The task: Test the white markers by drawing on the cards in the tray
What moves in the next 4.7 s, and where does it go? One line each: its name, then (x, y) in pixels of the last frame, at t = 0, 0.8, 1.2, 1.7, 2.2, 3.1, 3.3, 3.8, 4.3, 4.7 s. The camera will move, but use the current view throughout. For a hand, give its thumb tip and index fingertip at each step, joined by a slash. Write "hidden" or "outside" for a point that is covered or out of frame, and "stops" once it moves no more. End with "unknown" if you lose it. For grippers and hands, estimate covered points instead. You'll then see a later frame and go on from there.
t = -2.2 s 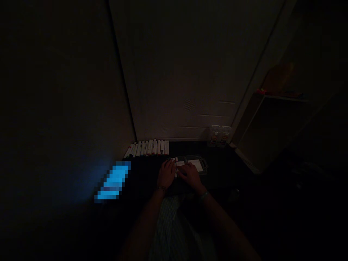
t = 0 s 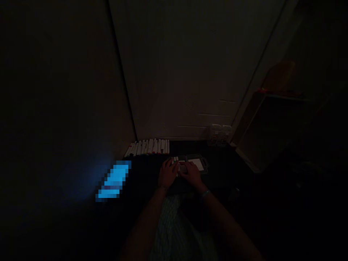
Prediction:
right hand: (180, 172)/(180, 163) (179, 172)/(179, 165) (179, 172)/(177, 164) (180, 170)/(177, 166) (182, 168)/(178, 166) (181, 170)/(178, 167) (181, 171)/(177, 167) (185, 167)/(182, 166) (188, 165)/(188, 160) (187, 165)/(188, 160)

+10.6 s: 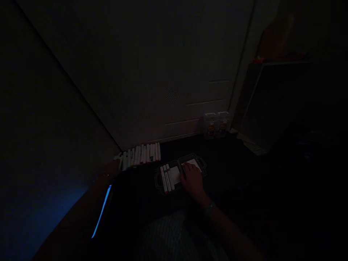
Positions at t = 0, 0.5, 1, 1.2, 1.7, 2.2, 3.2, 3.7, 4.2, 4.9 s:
white marker: (117, 158) (137, 162) (162, 167) (174, 170) (170, 182) (166, 177) (167, 176) (167, 177) (166, 175) (164, 180)
right hand: (183, 173)/(182, 166) (183, 172)/(183, 167) (182, 171)/(181, 167) (182, 172)/(180, 167) (183, 173)/(180, 164) (182, 173)/(177, 168) (182, 169)/(182, 168) (181, 170)/(182, 171) (174, 171)/(173, 171) unknown

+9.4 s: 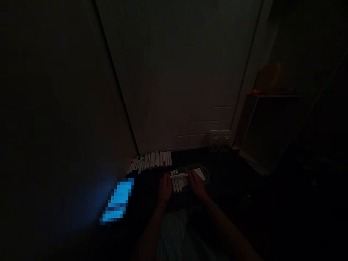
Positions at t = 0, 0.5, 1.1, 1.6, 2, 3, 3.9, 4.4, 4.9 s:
left hand: (169, 177)/(171, 178) (169, 177)/(171, 178) (169, 177)/(171, 177) (173, 177)/(173, 176) (177, 179)/(174, 176) (174, 178)/(175, 176) stops

